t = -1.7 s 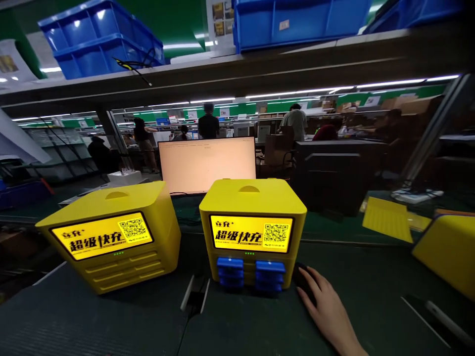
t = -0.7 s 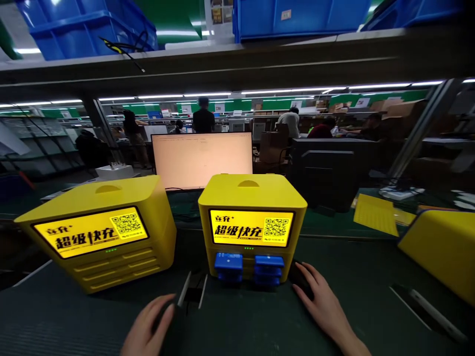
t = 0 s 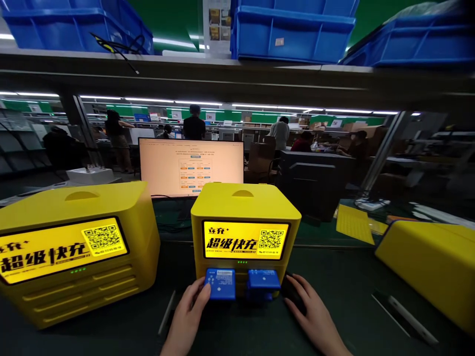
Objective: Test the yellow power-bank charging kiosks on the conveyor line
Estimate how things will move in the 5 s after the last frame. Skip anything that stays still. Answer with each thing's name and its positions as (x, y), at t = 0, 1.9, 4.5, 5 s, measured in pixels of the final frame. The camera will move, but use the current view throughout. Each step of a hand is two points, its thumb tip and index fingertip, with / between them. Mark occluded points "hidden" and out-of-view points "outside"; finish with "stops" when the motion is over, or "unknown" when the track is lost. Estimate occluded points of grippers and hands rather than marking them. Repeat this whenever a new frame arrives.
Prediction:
blue power bank: (220, 284) (222, 287) hidden outside
left hand: (208, 285)/(207, 279) (212, 292)/(216, 289) unknown

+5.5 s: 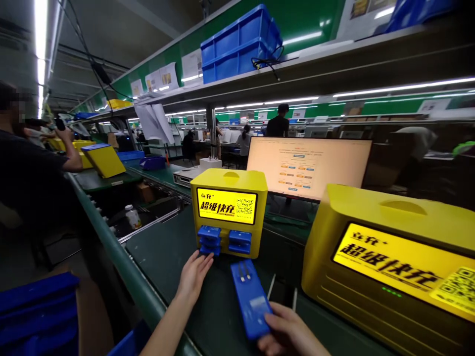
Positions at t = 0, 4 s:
dark green conveyor pallet: (200, 292) (196, 268)
left hand: (203, 259)/(200, 251) outside

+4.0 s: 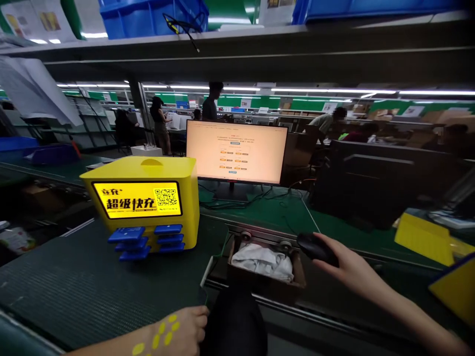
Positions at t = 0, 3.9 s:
dark green conveyor pallet: (111, 287) (274, 332)
left hand: outside (236, 258)/(240, 254)

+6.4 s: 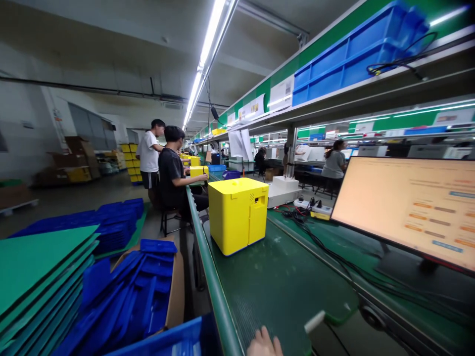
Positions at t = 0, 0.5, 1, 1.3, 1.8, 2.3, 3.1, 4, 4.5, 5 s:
yellow charging kiosk: (238, 214) (249, 226) (267, 248) (286, 272) (285, 272) (288, 270) (289, 269) (305, 225) stops
black power cable with plug: hidden hidden outside (371, 287) (367, 281) (370, 282) (352, 269) hidden hidden hidden
dark green conveyor pallet: (275, 282) outside stops
left hand: (267, 339)/(269, 326) (262, 181)/(252, 176) unknown

